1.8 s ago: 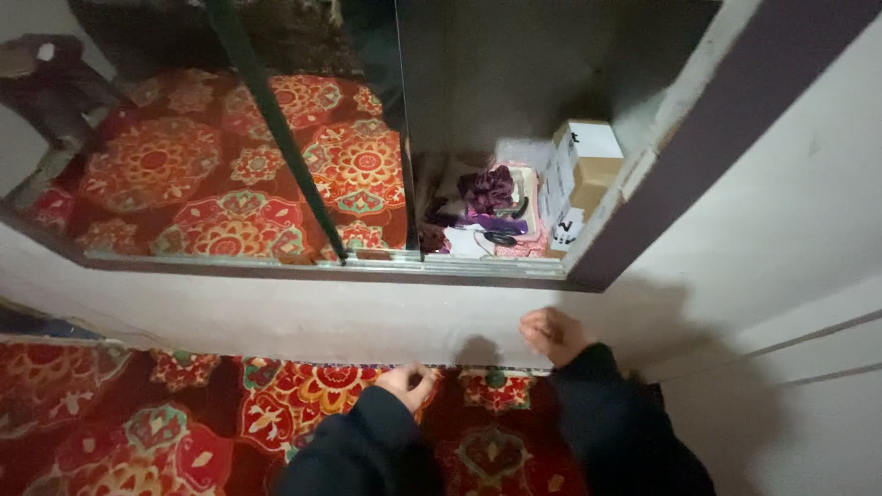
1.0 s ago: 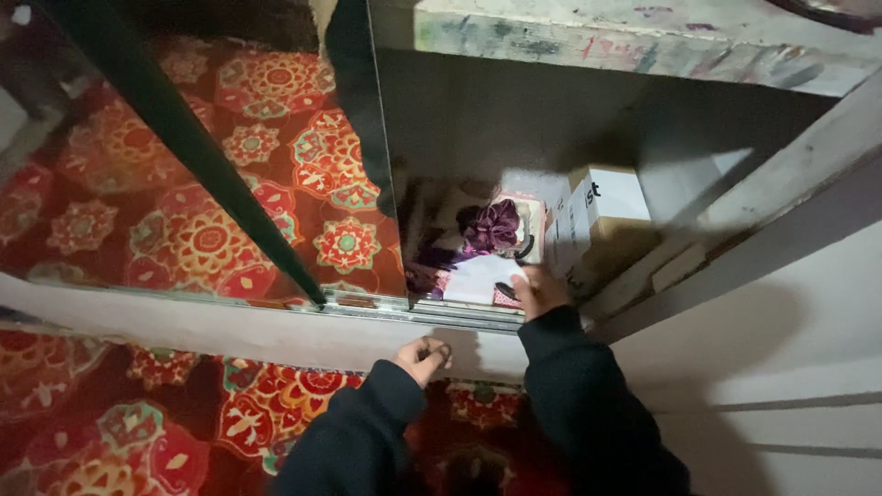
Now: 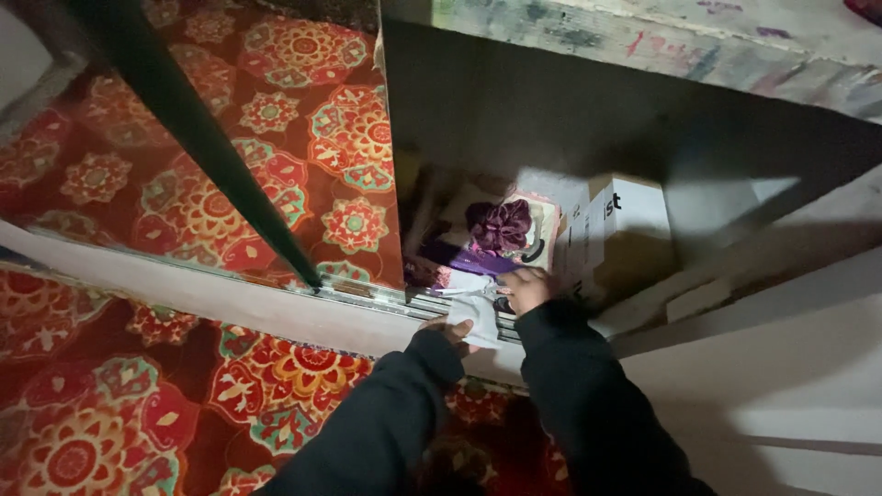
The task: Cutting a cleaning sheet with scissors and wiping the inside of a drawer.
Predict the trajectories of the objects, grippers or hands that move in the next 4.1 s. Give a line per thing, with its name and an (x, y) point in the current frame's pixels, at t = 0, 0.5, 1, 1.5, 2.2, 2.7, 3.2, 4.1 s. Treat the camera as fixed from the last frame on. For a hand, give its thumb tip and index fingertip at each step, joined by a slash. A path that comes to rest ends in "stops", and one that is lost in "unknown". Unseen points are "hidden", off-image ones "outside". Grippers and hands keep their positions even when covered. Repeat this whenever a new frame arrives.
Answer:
white cleaning sheet roll: (473, 307) (467, 317) (451, 359) (433, 367) (439, 368) (443, 352) (437, 340) (439, 340)
black-handled scissors: (499, 293) (501, 296) (497, 359) (512, 388) (467, 392) (483, 407) (481, 406) (474, 386)
left hand: (479, 321)/(472, 316) (469, 328)/(459, 331) (436, 365)/(427, 367) (417, 405)/(410, 396) (403, 379)/(422, 407) (452, 378)/(439, 372) (455, 368)/(441, 373) (440, 370)/(430, 382)
right hand: (503, 291)/(499, 274) (494, 279)/(512, 289) (486, 391)/(501, 360) (511, 383)/(499, 408) (442, 399)/(454, 398) (456, 419)/(464, 404) (477, 413)/(484, 427) (470, 398)/(482, 405)

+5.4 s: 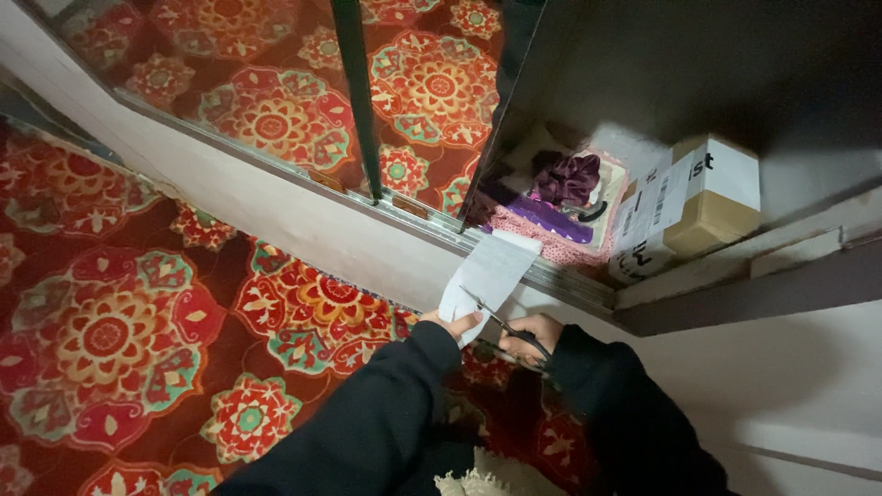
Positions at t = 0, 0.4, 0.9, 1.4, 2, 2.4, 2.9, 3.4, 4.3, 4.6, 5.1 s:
white cleaning sheet roll: (487, 282) (487, 279) (484, 278) (485, 280) (483, 282) (481, 283) (481, 282) (479, 281) (470, 281) stops
black-handled scissors: (509, 329) (500, 325) (499, 324) (499, 324) (496, 325) (505, 343) (494, 332) (492, 333) (525, 366) (500, 353) (501, 351)
left hand: (482, 313)/(465, 320) (484, 311)/(468, 321) (482, 311)/(464, 311) (477, 312)/(457, 311) (477, 306)/(469, 314) (467, 302)/(461, 314) (470, 313)/(456, 321) (470, 314)/(459, 319) (459, 314)/(457, 320) stops
right hand: (500, 343)/(510, 353) (495, 334)/(497, 353) (491, 336)/(500, 352) (492, 335)/(495, 351) (484, 336)/(486, 350) (498, 359)/(499, 370) (482, 343)/(481, 350) (483, 346)/(478, 356) (526, 387)/(521, 394) (492, 372)/(495, 376) (488, 368)/(491, 369)

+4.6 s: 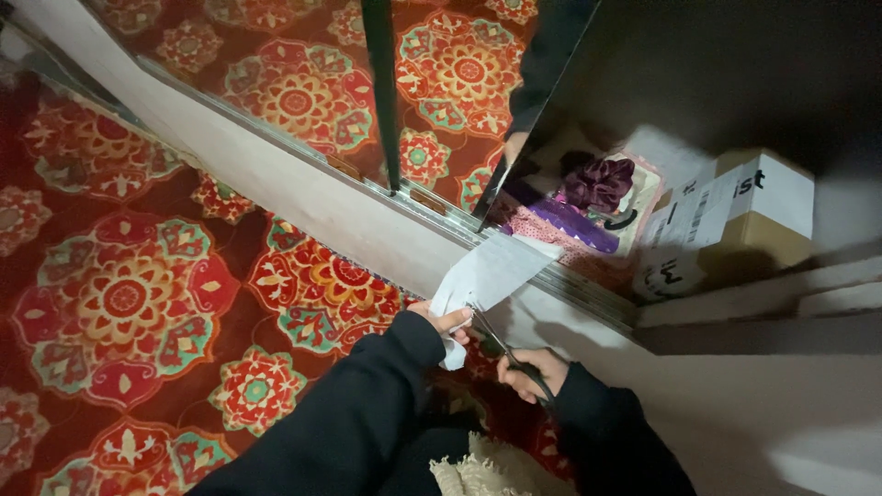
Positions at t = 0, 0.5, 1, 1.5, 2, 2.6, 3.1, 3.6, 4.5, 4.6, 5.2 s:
black-handled scissors: (511, 358) (512, 356) (512, 356) (510, 347) (507, 337) (493, 326) (482, 315) stops
left hand: (469, 311)/(465, 318) (476, 310)/(467, 316) (477, 311)/(467, 315) (477, 311)/(470, 317) (461, 292)/(461, 310) (466, 292)/(454, 307) (468, 297)/(454, 309) (466, 296)/(454, 306) (466, 297)/(457, 297) stops
right hand: (501, 377)/(504, 381) (498, 372)/(500, 374) (500, 372)/(504, 380) (496, 357)/(498, 370) (501, 348)/(502, 369) (485, 335)/(481, 353) (475, 319)/(476, 343) (471, 322)/(477, 346) (474, 320)/(479, 346) stops

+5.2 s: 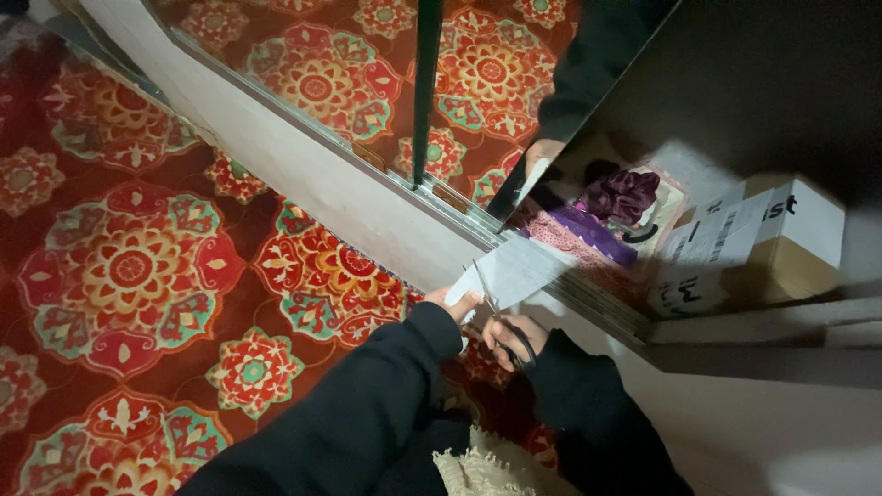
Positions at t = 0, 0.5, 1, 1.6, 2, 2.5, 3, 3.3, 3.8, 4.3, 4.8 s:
white cleaning sheet roll: (510, 276) (508, 275) (506, 276) (512, 274) (510, 270) (526, 275) (525, 275) (527, 272) (530, 273) (533, 271) (523, 274)
black-handled scissors: (498, 317) (498, 314) (498, 312) (499, 309) (503, 304) (528, 307) (533, 303) (530, 304) (530, 302) (534, 300) (547, 321)
left hand: (477, 292)/(468, 291) (478, 297)/(469, 295) (480, 291)/(470, 294) (483, 288)/(475, 294) (491, 286)/(478, 246) (509, 284)/(510, 288) (522, 277)/(523, 265) (516, 276)/(520, 266) (516, 272)/(522, 260) (522, 269)/(526, 255) (521, 273)/(528, 268)
right hand: (490, 320)/(489, 346) (489, 315)/(490, 340) (486, 314)/(489, 343) (492, 311)/(492, 337) (493, 310)/(492, 338) (533, 320)/(515, 339) (536, 309)/(510, 329) (528, 308)/(514, 333) (528, 308)/(520, 335) (528, 313)/(513, 331) (555, 332)/(517, 340)

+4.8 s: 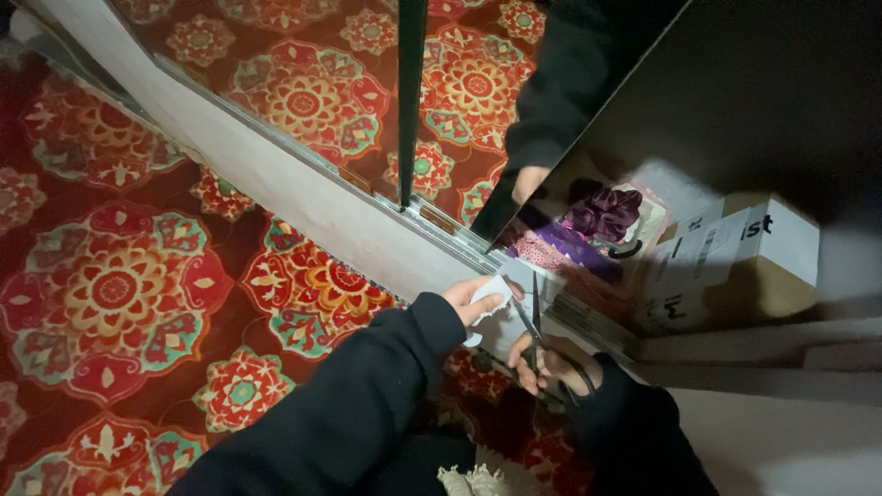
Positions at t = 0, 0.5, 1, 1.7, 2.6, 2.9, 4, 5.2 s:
white cleaning sheet roll: (513, 293) (529, 289) (533, 283) (530, 282) (493, 292) (487, 294) (482, 288) (481, 289)
black-handled scissors: (537, 340) (528, 332) (524, 324) (527, 316) (506, 378) (472, 372) (436, 327) (440, 324)
left hand: (511, 292)/(518, 286) (507, 298)/(516, 279) (507, 297)/(518, 277) (512, 286)/(507, 269) (451, 317)/(438, 295) (432, 311)/(433, 328) (426, 306)/(419, 313) (430, 307)/(423, 321)
right hand: (546, 352)/(509, 360) (526, 340)/(511, 361) (514, 359)/(511, 340) (522, 327)/(497, 331) (501, 396)/(475, 399) (467, 381)/(448, 398) (428, 334)/(421, 360) (433, 331)/(431, 359)

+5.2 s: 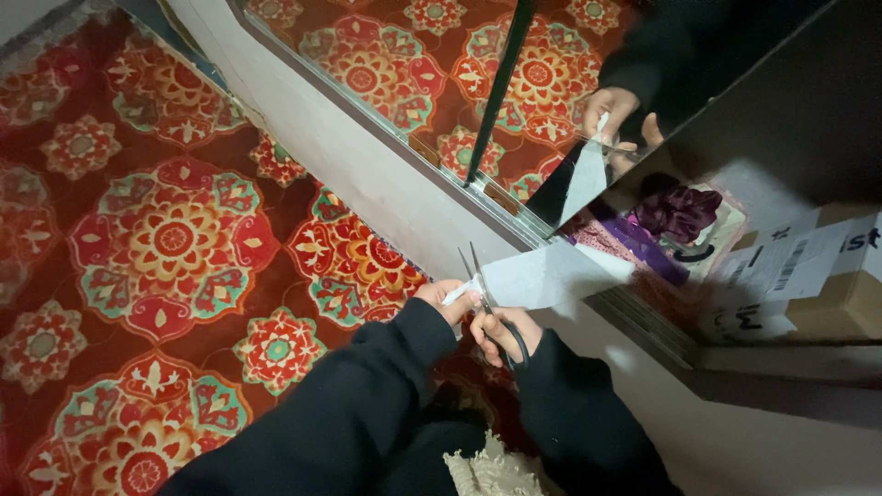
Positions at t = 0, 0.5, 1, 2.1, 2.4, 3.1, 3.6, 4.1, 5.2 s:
white cleaning sheet roll: (535, 280) (539, 279) (542, 278) (545, 278) (544, 279) (545, 277) (562, 278) (565, 275) (559, 286)
black-handled scissors: (489, 309) (491, 305) (489, 304) (491, 300) (488, 301) (493, 300) (517, 299) (522, 303) (570, 335)
left hand: (480, 291)/(471, 304) (473, 276)/(491, 295) (481, 292)/(489, 311) (484, 292)/(487, 321) (478, 293)/(480, 319) (465, 285)/(461, 272) (497, 283)/(502, 274) (509, 284)/(495, 300) (510, 281)/(522, 283)
right hand: (483, 314)/(475, 342) (483, 308)/(474, 336) (484, 308)/(474, 339) (486, 300)/(491, 335) (481, 302)/(494, 334) (490, 298)/(479, 331) (531, 289)/(490, 321) (548, 302)/(498, 329) (538, 355)/(555, 326)

